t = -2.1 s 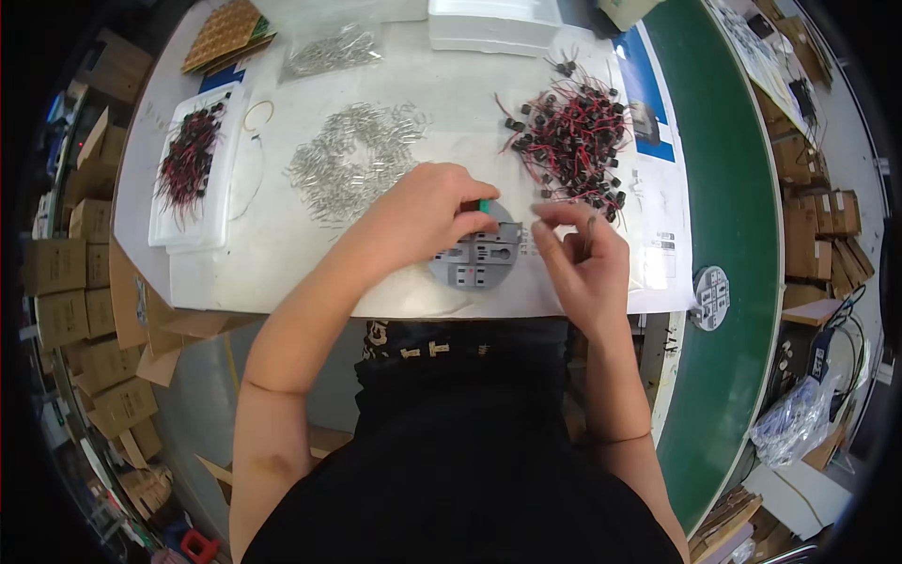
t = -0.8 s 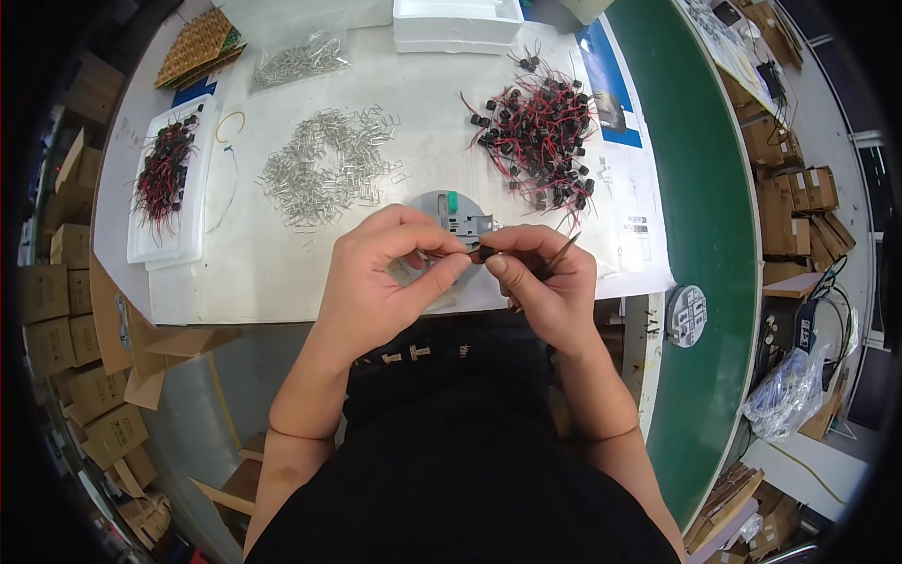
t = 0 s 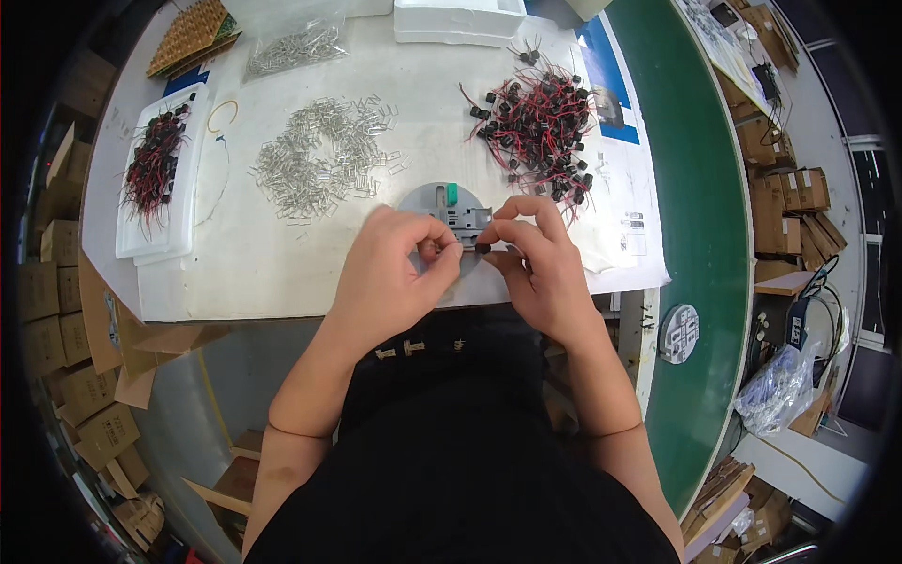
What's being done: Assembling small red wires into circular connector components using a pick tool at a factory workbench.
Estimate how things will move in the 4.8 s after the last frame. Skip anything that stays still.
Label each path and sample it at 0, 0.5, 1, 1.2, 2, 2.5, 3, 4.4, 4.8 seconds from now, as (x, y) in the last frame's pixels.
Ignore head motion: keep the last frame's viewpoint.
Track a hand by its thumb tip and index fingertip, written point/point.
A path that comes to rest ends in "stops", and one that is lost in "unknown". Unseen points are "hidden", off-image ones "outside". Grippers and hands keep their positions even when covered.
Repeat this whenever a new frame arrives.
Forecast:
round gray connector housing: (448, 226) (448, 226) (448, 226) (444, 228) (439, 231) (465, 237) (439, 238) (452, 238) (453, 238)
round gray connector housing: (679, 333) (679, 333) (679, 333) (679, 333) (679, 333) (671, 394) (625, 228) (614, 226) (614, 226)
thin metal pick tool: hidden hidden (531, 259) (476, 246) (540, 228) hidden hidden (447, 245) (458, 248)
black component with red wires: (482, 248) (489, 253) (489, 245) (481, 239) (472, 255) (461, 242) hidden hidden hidden
left hand: (453, 252)/(443, 246) (475, 261)/(476, 265) (468, 257)/(458, 253) (454, 254)/(448, 240) (460, 255)/(456, 231) (443, 268)/(455, 178) (437, 276)/(425, 188) (448, 298)/(429, 202) (456, 297)/(433, 205)
right hand: (491, 255)/(488, 236) (488, 267)/(489, 253) (496, 252)/(497, 235) (493, 253)/(486, 237) (506, 202)/(477, 235) (669, 380)/(701, 370) (611, 251)/(644, 203) (464, 253)/(482, 265) (475, 253)/(497, 265)

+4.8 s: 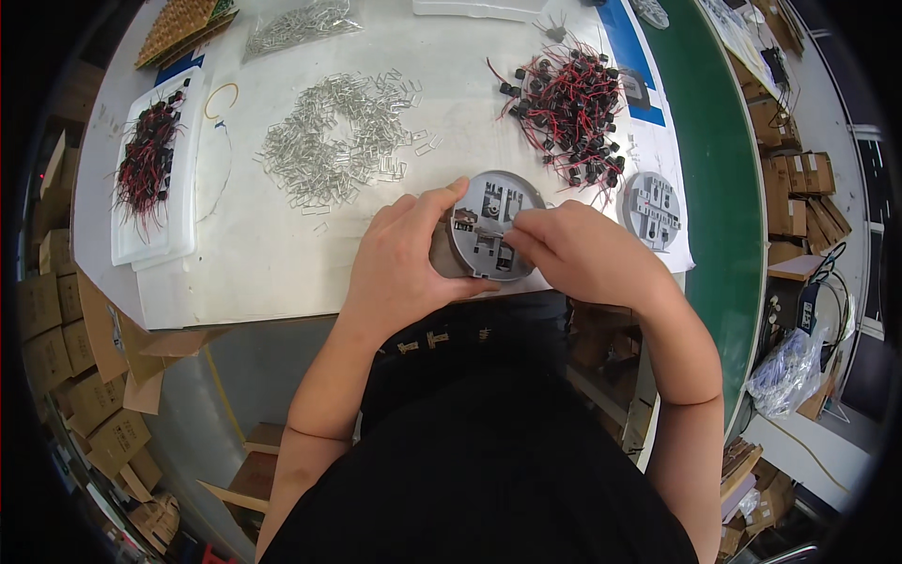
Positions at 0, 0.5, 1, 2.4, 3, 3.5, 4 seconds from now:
thin metal pick tool: (490, 233) (481, 232) (482, 233) (477, 230) (470, 226) (479, 230) hidden
right hand: (510, 239)/(531, 249) (500, 237)/(518, 249) (504, 242)/(520, 248) (494, 237)/(508, 250) (487, 235)/(508, 250) (497, 237)/(520, 247) (480, 276)/(487, 224)

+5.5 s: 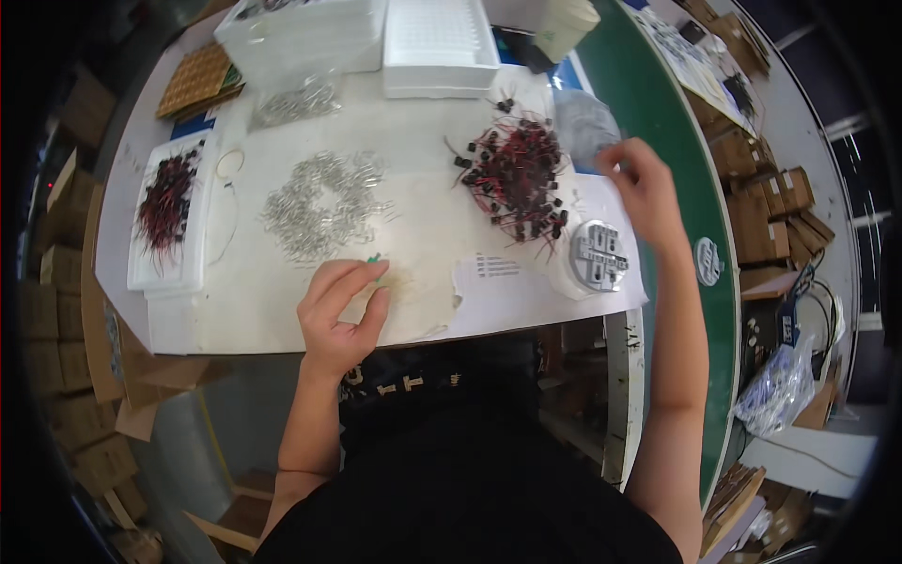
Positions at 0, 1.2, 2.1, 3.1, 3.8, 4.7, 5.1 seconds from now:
round gray connector housing: (585, 130) (414, 277) (411, 278) (429, 287) (430, 284) (431, 293) (427, 280)
small green terminal block: (374, 259) hidden hidden (426, 244) stops
thin metal pick tool: hidden (464, 183) (460, 220) (441, 299) (556, 200) (506, 253) (476, 283)
black component with red wires: hidden hidden hidden hidden hidden (467, 263) (456, 290)
left hand: (383, 289)/(378, 265) (437, 320)/(409, 242) (436, 321)/(411, 244) (426, 255)/(424, 238) (430, 264)/(432, 238) (450, 272)/(454, 266) (426, 294)/(419, 286)
right hand: (604, 169)/(600, 160) (443, 222)/(454, 219) (453, 248)/(462, 233) (443, 278)/(443, 261) (575, 214)/(568, 209) (469, 274)/(469, 256) (465, 297)/(462, 279)

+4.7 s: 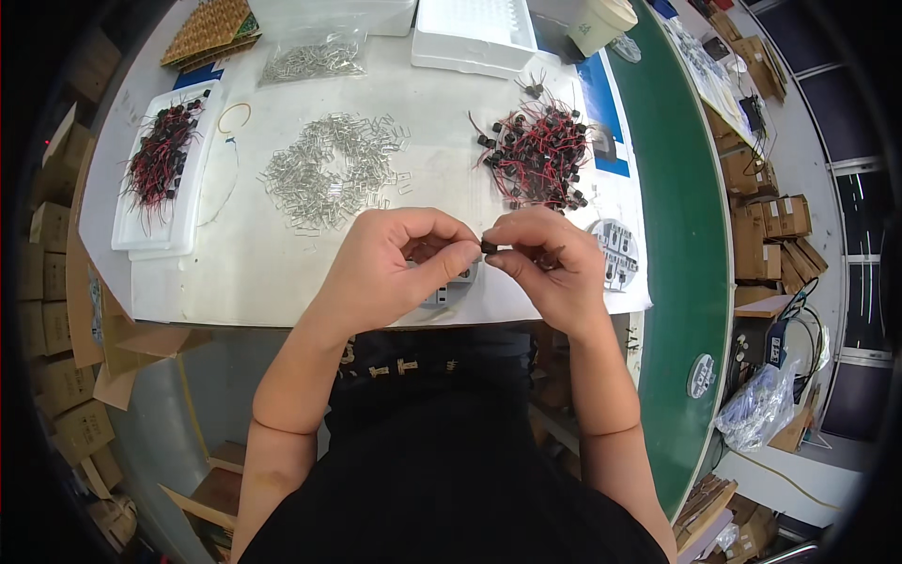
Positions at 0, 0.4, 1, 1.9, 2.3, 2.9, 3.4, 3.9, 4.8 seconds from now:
round gray connector housing: (445, 275) (439, 261) (440, 265) (439, 258) (450, 258) stops
thin metal pick tool: (520, 240) (489, 268) (502, 253) (526, 226) (446, 263) (440, 263) (435, 264) (432, 259) (438, 266)
black component with red wires: (488, 247) (467, 273) (465, 271) hidden hidden hidden hidden hidden hidden
left hand: (469, 255)/(472, 248) (434, 274)/(428, 265) (443, 272)/(440, 257) (451, 309)/(437, 223) (446, 314)/(423, 215) (447, 315)/(427, 211) stops
right hand: (487, 259)/(491, 240) (475, 281)/(475, 262) (488, 237)/(487, 263) (536, 226)/(530, 247) (466, 272)/(488, 279) (455, 271)/(477, 281) (452, 273)/(472, 280) (447, 270)/(472, 277) (458, 276)/(481, 284)

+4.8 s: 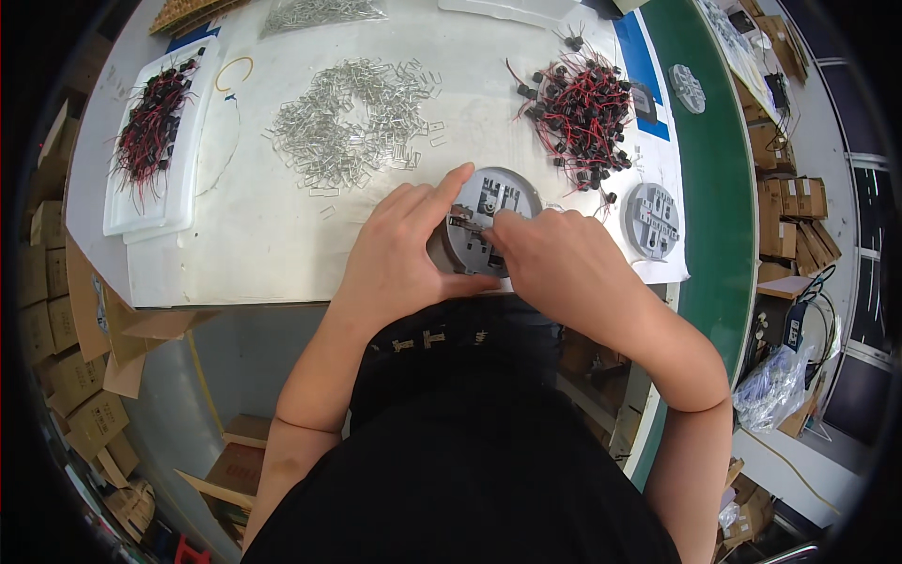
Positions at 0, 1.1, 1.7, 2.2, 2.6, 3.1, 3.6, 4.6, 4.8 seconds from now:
round gray connector housing: (492, 221) (486, 214) (698, 160) (754, 275) stops
round gray connector housing: (686, 87) (686, 87) (686, 87) (686, 87) (600, 127) (482, 228) (493, 217) (484, 218) (485, 217)
small green terminal block: hidden hidden (395, 200) (387, 214) (371, 205) hidden hidden hidden hidden
thin metal pick tool: (475, 227) (497, 215) hidden hidden hidden hidden (518, 103) (506, 147) (518, 148)
left hand: (487, 281)/(470, 165) (476, 277)/(452, 167) (406, 204)/(416, 187) (395, 224)/(402, 202) (409, 251)/(393, 187) (456, 270)/(451, 188) (475, 262)/(465, 182) stops
right hand: (498, 239)/(523, 247) (503, 248)/(524, 243) (703, 180)/(725, 163) (719, 172)/(720, 171) (625, 165)/(626, 152) (437, 148)/(437, 141) (505, 147)/(512, 144) (497, 183)/(515, 175) (506, 183)/(516, 167)

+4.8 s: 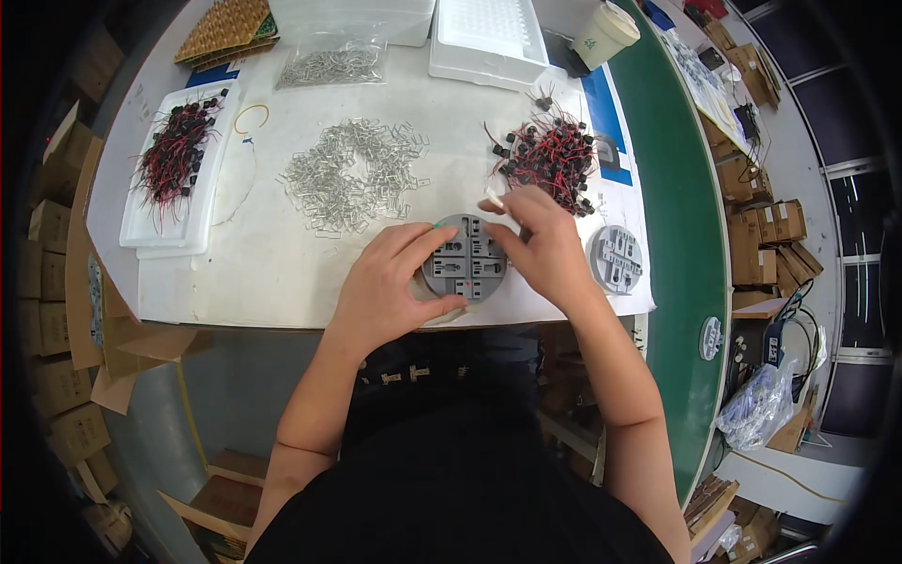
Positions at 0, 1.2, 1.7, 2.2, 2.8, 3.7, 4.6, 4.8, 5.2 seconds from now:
round gray connector housing: (464, 258) (458, 265) (487, 268) (487, 268) (487, 268) (466, 264) (465, 261) (466, 262) (479, 243)
thin metal pick tool: (493, 200) (562, 231) (593, 217) (578, 242) (578, 269) (476, 267) (560, 250) (564, 263) hidden
black component with red wires: hidden (568, 240) (555, 242) (524, 252) (511, 263) (486, 274) (483, 275) hidden hidden
left hand: (454, 301)/(451, 232) (466, 243)/(464, 221) (525, 253)/(530, 202) (506, 259)/(508, 240) (501, 265)/(500, 263) (457, 276)/(456, 260) (470, 274)/(466, 260) (474, 275)/(474, 234) (476, 296)/(481, 225)
right hand: (483, 231)/(491, 217) (575, 241)/(571, 231) (563, 235)/(559, 226) (520, 263)/(520, 242) (514, 271)/(520, 252) (498, 278)/(495, 267) (535, 241)/(506, 265) (553, 250)/(506, 262) (584, 222)/(560, 246)

